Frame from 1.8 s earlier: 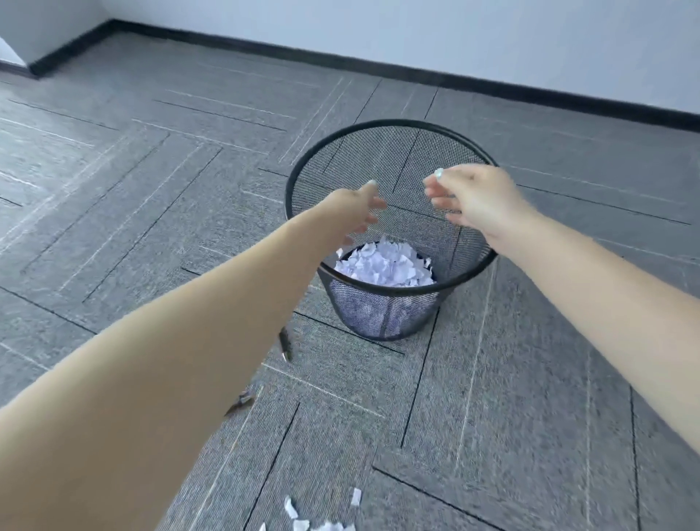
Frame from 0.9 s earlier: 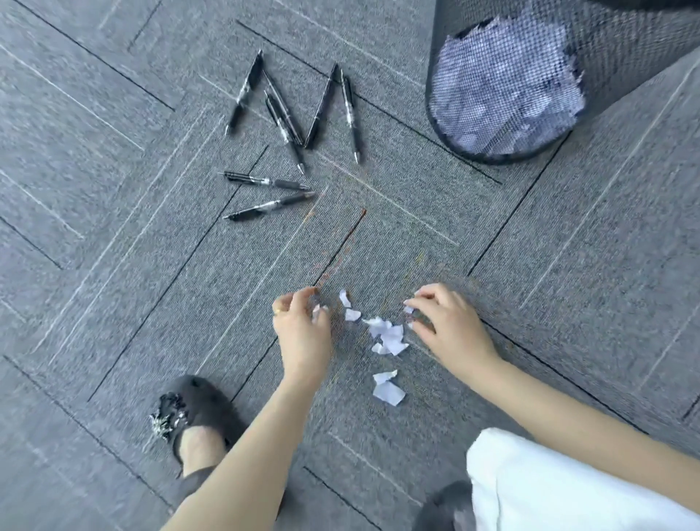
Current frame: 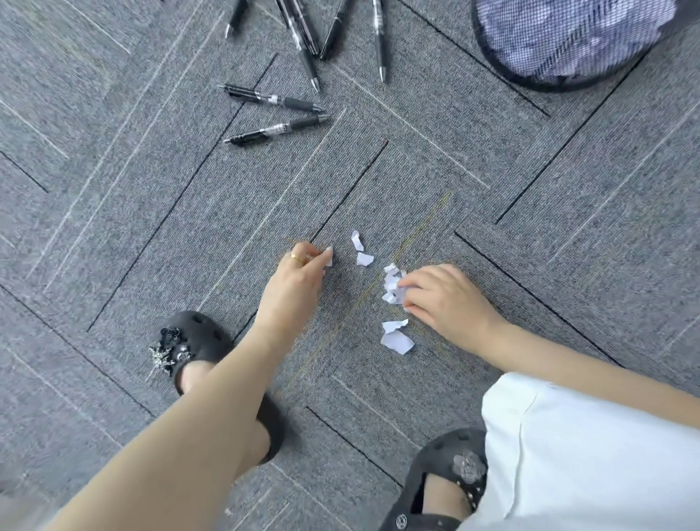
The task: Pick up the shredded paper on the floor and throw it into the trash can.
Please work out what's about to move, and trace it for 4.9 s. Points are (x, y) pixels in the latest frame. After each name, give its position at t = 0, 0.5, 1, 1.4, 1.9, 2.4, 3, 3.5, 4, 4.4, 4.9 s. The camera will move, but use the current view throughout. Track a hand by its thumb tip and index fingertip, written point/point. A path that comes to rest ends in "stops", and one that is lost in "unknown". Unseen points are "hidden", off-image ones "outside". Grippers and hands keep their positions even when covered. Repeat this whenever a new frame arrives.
cluster of white paper scraps: (394, 286) (393, 282) (393, 284) (394, 298) (394, 291) (389, 304) (479, 289) (529, 253) hidden outside hidden
few small white paper scraps: (329, 259) (317, 273) (351, 263) (368, 268) (367, 265) (379, 287) hidden hidden hidden hidden hidden
left hand: (315, 273)/(326, 251) (293, 297)/(311, 274) (349, 265)/(347, 268) (360, 267)/(359, 277) (361, 257)/(367, 251) (372, 281)/(367, 289) (401, 278)/(402, 274) (414, 249)/(414, 250) unknown
right hand: (411, 318)/(410, 311) (401, 295)/(402, 292) (402, 295)/(399, 288) (409, 299)/(411, 299) (395, 290)/(392, 288) (393, 299)/(394, 301) (469, 285)/(467, 285) (514, 243)/(517, 236) unknown

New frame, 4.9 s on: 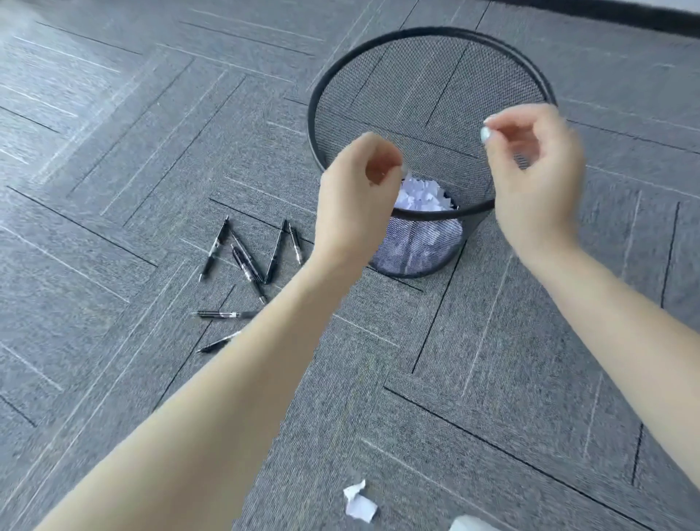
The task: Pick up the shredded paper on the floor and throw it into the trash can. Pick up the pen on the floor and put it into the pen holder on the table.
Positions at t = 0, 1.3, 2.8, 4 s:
larger white paper scrap: (360, 505) (306, 393) hidden hidden
smaller bunch of black pens: (223, 327) hidden (231, 319) (215, 276)
larger bunch of black pens: (270, 257) (270, 257) (270, 257) (243, 259)
left hand: (395, 166)/(400, 164) (306, 373)/(317, 365) (210, 327)/(214, 301) (213, 286)/(209, 291)
right hand: (494, 127)/(487, 122) (298, 397)/(311, 398) (252, 253)/(275, 245) (250, 271)/(255, 253)

